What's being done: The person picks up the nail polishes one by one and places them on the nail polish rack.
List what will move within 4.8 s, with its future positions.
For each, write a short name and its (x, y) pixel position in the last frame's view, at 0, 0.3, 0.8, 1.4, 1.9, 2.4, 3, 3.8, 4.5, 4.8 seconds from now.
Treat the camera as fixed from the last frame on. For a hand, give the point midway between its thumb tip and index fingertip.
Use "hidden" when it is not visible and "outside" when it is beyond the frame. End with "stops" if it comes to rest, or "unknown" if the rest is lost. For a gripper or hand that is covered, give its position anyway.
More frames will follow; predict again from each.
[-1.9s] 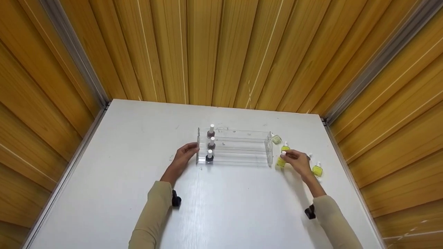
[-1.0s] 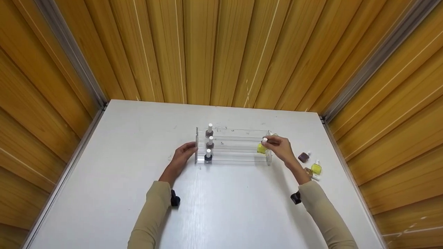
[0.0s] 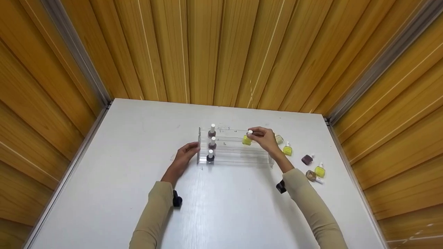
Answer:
yellow nail polish bottle: (247, 139) (243, 135) (241, 132) (239, 135) stops
right hand: (252, 135) (248, 131) (245, 129) (243, 133) (253, 132) (289, 134) (299, 142) (293, 149) stops

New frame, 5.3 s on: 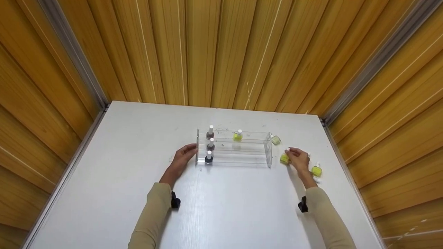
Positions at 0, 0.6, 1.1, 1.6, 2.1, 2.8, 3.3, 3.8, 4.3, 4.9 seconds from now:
yellow nail polish bottle: (284, 158) (286, 151) (279, 147) (271, 146) (264, 146) (250, 147) (242, 146) (239, 147) stops
right hand: (291, 152) (293, 145) (285, 142) (277, 141) (270, 143) (256, 144) (247, 142) (244, 145) (243, 146) (279, 143)

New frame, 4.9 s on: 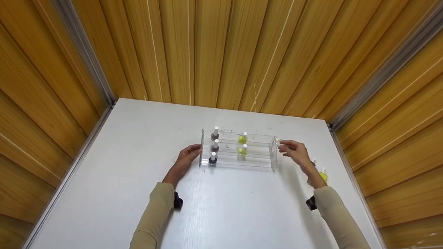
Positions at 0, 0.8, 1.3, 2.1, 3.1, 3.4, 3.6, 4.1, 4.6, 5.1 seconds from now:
yellow nail polish bottle: (323, 176) (323, 176) (323, 176) (322, 177) (323, 179) (323, 179) (322, 178) (320, 169) (306, 163) (290, 162)
right hand: (284, 147) (332, 172) (332, 177) (331, 178) (332, 177) (333, 176) (332, 174) (327, 165) (313, 158) (297, 158)

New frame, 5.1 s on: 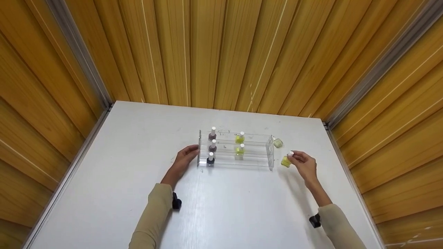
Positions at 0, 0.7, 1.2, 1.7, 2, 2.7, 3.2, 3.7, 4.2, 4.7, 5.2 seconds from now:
yellow nail polish bottle: (287, 160) (276, 160) (265, 159) (258, 159) (253, 158) (243, 160) (240, 160) stops
right hand: (294, 156) (283, 157) (272, 156) (263, 156) (259, 155) (249, 158) (245, 157) (242, 159) (241, 159) (253, 154) (283, 142)

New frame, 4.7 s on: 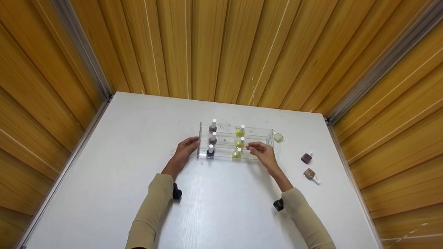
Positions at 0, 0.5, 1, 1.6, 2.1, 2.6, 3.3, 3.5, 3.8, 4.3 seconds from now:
pale green nail polish bottle: (278, 137) (278, 137) (278, 137) (277, 137) (277, 140) (281, 144) (283, 147) (285, 145) (285, 144) (281, 138)
right hand: (253, 148) (283, 136) (286, 128) (280, 134) (282, 138) (287, 139) (290, 141) (291, 141) (290, 140) (287, 135)

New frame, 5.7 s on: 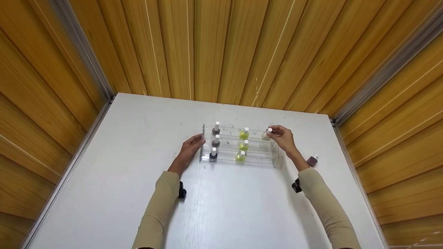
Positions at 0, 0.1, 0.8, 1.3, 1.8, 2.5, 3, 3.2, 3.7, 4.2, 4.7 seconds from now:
dark purple nail polish bottle: (312, 161) (312, 161) (312, 161) (312, 161) (312, 161) (312, 162) (312, 162) (312, 162) (309, 160) (305, 157) (300, 153)
right hand: (272, 133) (271, 134) (275, 134) (302, 135) (326, 152) (319, 159) (320, 159) (320, 158) (315, 155) (310, 151) (306, 147)

